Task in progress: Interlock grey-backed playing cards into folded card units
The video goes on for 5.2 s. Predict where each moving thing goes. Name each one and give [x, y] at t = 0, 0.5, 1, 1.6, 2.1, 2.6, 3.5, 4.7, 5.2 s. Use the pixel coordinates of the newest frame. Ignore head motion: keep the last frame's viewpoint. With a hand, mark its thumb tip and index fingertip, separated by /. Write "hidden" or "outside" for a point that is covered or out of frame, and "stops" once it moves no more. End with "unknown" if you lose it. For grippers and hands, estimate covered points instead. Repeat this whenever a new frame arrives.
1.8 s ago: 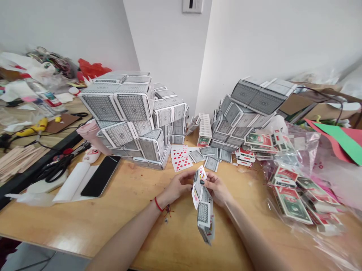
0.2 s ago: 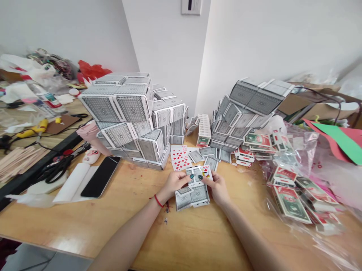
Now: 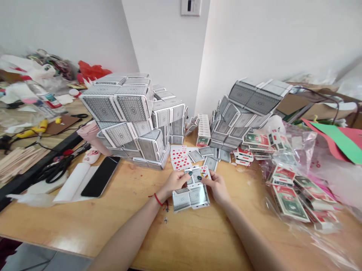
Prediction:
interlocked grey card assembly: [191, 192] [192, 193] [191, 196] [191, 198] [189, 195] [187, 194] [188, 184] [194, 176] [196, 163]
left hand: [192, 175]/[185, 184] [193, 177]/[186, 184] [193, 179]/[188, 186] [194, 183]/[192, 189] [192, 174]/[194, 173] [194, 178]/[195, 175] [184, 165]/[185, 167] [185, 176]/[190, 174] [177, 167]/[179, 158]
right hand: [201, 179]/[200, 175] [202, 176]/[199, 175] [200, 177]/[202, 182] [198, 177]/[198, 183] [197, 182]/[193, 182] [195, 180]/[192, 179] [199, 178]/[196, 173] [205, 173]/[201, 171] [206, 171]/[207, 168]

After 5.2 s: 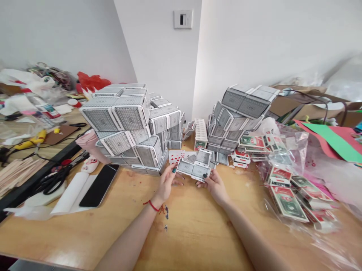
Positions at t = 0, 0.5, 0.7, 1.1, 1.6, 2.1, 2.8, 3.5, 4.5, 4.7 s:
interlocked grey card assembly: [195, 167] [219, 166] [226, 170] [227, 176] [237, 183] stops
red diamond playing card: [178, 160] [178, 160] [178, 160] [178, 160] [181, 164] [181, 168] [182, 168] [180, 169] [181, 173] [181, 174]
folded grey card unit: [208, 167] [208, 167] [208, 167] [208, 167] [208, 167] [207, 168] [203, 171] [199, 172] [198, 174] [198, 176]
left hand: [176, 172]/[177, 163] [181, 178]/[185, 176] [182, 179]/[186, 175] [181, 179]/[185, 170] [178, 177]/[182, 170] [179, 178]/[184, 171] [181, 172]/[183, 167] [178, 172]/[180, 163] [179, 176]/[184, 169] [178, 177]/[183, 169]
right hand: [204, 175]/[206, 172] [234, 171]/[237, 166] [243, 173]/[242, 166] [245, 173]/[241, 166] [252, 169]/[251, 162] [204, 176]/[203, 166] [198, 175]/[206, 165] [196, 179]/[200, 165] [196, 182]/[194, 167] [197, 184]/[192, 168]

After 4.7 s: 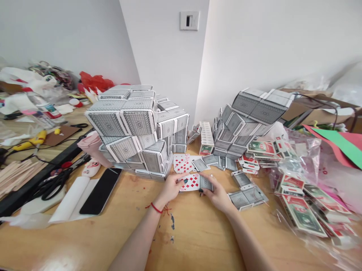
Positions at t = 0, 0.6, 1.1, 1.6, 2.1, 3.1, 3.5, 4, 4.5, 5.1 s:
red diamond playing card: [190, 182] [190, 184] [190, 184] [190, 186] [190, 187] [191, 187] [194, 189] [193, 186] [209, 171] [205, 173]
folded grey card unit: [206, 183] [206, 185] [206, 184] [206, 187] [206, 189] [205, 191] [204, 191] [206, 191] [218, 179] [216, 180]
folded grey card unit: [200, 164] [200, 164] [200, 164] [200, 164] [200, 164] [200, 164] [200, 164] [200, 164] [200, 163] [191, 175]
left hand: [184, 183]/[189, 174] [186, 184]/[190, 176] [186, 182]/[191, 176] [186, 183]/[191, 177] [187, 184]/[193, 180] [191, 182]/[189, 184] [192, 181]/[190, 187] [183, 176]/[186, 178] [200, 172]/[199, 158] [188, 183]/[189, 167]
right hand: [204, 191]/[199, 174] [204, 192]/[199, 177] [204, 191]/[200, 176] [200, 195]/[199, 179] [200, 198]/[198, 181] [198, 198]/[198, 181] [197, 200]/[197, 182] [199, 197]/[200, 180] [211, 180]/[217, 170] [209, 182]/[213, 169]

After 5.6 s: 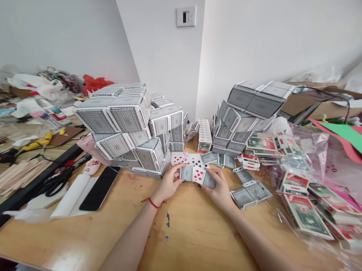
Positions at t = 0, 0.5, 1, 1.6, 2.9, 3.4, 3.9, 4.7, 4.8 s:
red diamond playing card: [199, 175] [199, 177] [198, 180] [199, 179] [195, 181] [195, 185] [194, 186] hidden hidden
folded grey card unit: [209, 180] [211, 180] [212, 182] [213, 182] [207, 183] [207, 187] [205, 188] [199, 188] [199, 187]
folded grey card unit: [186, 173] [187, 174] [186, 177] [186, 177] [183, 177] [182, 182] stops
left hand: [184, 181]/[186, 166] [181, 182]/[186, 168] [181, 184]/[187, 170] [180, 185]/[187, 170] [182, 187]/[185, 170] [183, 192]/[185, 174] [183, 194]/[186, 177] stops
right hand: [204, 184]/[205, 169] [205, 187]/[203, 172] [205, 190]/[204, 174] [207, 190]/[204, 174] [200, 191]/[199, 175] [199, 197]/[199, 179] [198, 199]/[197, 181] [191, 196]/[191, 179] [191, 197]/[191, 179]

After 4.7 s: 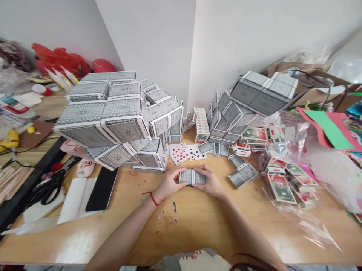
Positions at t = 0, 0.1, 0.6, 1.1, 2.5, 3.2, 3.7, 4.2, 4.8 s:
folded grey card unit: [200, 178] [199, 177] [201, 177] [191, 170] [192, 166] [191, 165] [192, 168] [193, 170] [188, 165]
folded grey card unit: [186, 177] [185, 176] [186, 177] [179, 174] [180, 173] [180, 173] [181, 175] [182, 176] [179, 173]
red diamond playing card: [179, 154] [179, 154] [179, 154] [180, 154] [210, 168] [200, 178] [197, 178] [196, 178] [193, 172]
left hand: [186, 184]/[187, 170] [186, 184]/[188, 171] [187, 185]/[187, 171] [180, 180]/[180, 167] [181, 178]/[180, 170] [182, 178]/[180, 169] [182, 181]/[181, 170] [183, 183]/[183, 172] [180, 178]/[179, 168]
right hand: [193, 186]/[191, 170] [193, 186]/[191, 170] [205, 171]/[198, 165] [186, 156]/[189, 147] [213, 171]/[216, 163] [204, 182]/[204, 171] [201, 179]/[202, 170] [198, 173]/[197, 169] [201, 154]/[205, 143]

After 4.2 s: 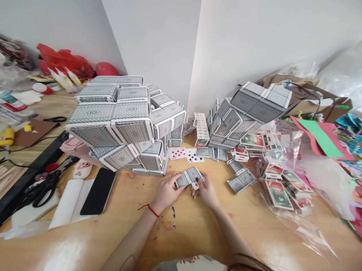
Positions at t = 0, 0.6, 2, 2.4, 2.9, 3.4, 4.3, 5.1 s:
folded grey card unit: [193, 174] [188, 169] [188, 168] [188, 168] [188, 169] [189, 171] [190, 175] [189, 180]
folded grey card unit: [182, 181] [178, 177] [179, 177] [179, 177] [179, 178] [180, 178] [181, 184] [181, 195]
red diamond playing card: [196, 183] [193, 177] [195, 175] [194, 174] [194, 176] hidden hidden hidden
folded grey card unit: [203, 152] [201, 153] [203, 184] [203, 182] [201, 182] [200, 182] [201, 183] [202, 188]
left hand: [183, 187]/[183, 177] [180, 182]/[179, 172] [182, 182]/[179, 173] [182, 181]/[178, 174] [181, 182]/[178, 174] [182, 184]/[180, 176] [183, 184]/[181, 172] [185, 176]/[187, 170]
right hand: [197, 178]/[197, 173] [201, 159]/[205, 148] [202, 194]/[206, 179] [202, 191]/[208, 178] [202, 191]/[207, 179] [198, 190]/[204, 179] [198, 188]/[201, 175] [198, 193]/[197, 178]

